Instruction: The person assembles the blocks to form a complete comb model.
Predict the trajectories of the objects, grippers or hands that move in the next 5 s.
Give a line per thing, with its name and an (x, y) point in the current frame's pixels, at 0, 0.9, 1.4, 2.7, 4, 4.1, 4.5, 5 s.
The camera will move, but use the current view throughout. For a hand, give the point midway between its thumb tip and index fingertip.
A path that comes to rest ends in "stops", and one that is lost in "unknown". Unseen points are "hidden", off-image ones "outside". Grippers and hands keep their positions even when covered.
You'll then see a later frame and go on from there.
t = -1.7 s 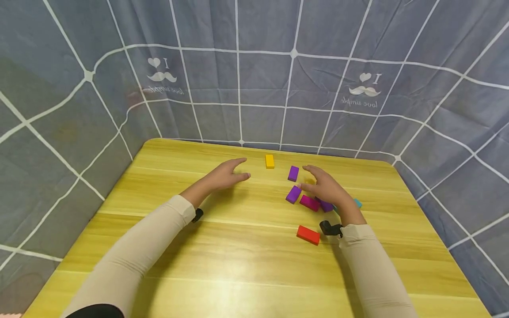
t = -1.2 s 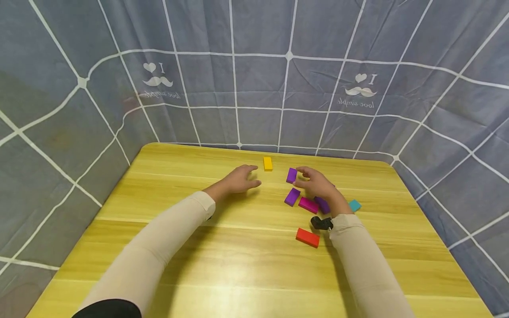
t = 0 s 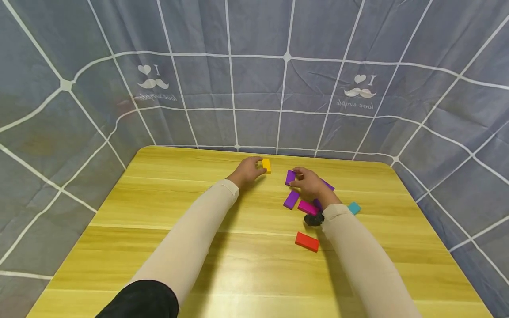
purple block: (290, 178) (290, 178) (288, 176) (286, 179) (279, 181) (278, 181) (272, 184) (267, 185)
right hand: (289, 177) (288, 179) (286, 177) (284, 180) (278, 179) (277, 180) (271, 184) (265, 185)

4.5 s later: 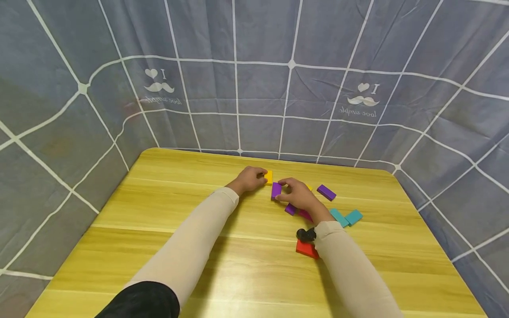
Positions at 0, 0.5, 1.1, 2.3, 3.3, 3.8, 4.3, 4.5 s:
left hand: (265, 176) (265, 176) (264, 175) (264, 176) (263, 181) (263, 185) stops

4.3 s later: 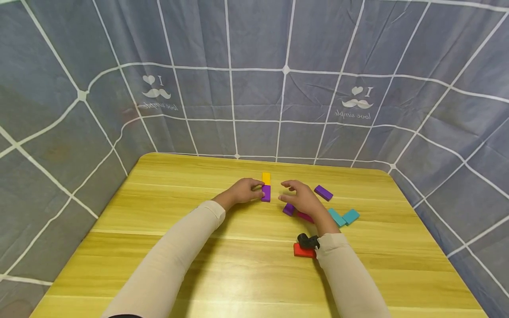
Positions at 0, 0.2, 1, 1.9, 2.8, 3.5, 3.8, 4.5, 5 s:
purple block: (289, 208) (289, 208) (291, 207) (290, 207) (287, 197) (291, 204) (288, 206) (278, 209) (274, 210)
right hand: (278, 191) (282, 193) (291, 205) (290, 209) (287, 199) (290, 205) (287, 206) (275, 209) (272, 211)

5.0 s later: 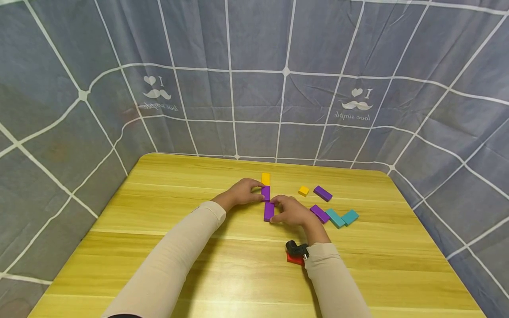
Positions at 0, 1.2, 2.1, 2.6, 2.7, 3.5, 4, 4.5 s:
right hand: (268, 213) (265, 210) (264, 210) (265, 210) (265, 209) (264, 210) (279, 196) (301, 189)

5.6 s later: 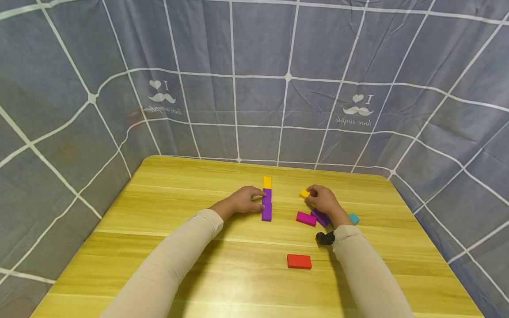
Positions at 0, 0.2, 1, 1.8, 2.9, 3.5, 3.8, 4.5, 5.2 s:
small square yellow block: (305, 194) (305, 194) (306, 194) (298, 193) (279, 209) (272, 218) (269, 223) (266, 228) (266, 226)
right hand: (305, 195) (305, 195) (307, 194) (297, 194) (279, 211) (272, 219) (270, 224) (267, 228) (265, 228)

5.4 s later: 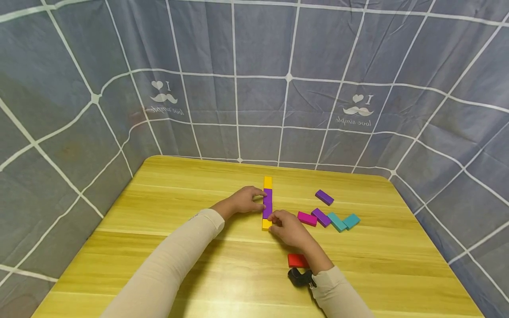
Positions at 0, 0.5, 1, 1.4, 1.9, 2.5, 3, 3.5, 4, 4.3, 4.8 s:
right hand: (266, 226) (267, 226) (267, 226) (267, 226) (267, 226) (278, 221) (294, 229) (300, 250) (297, 258) (295, 255) (294, 252)

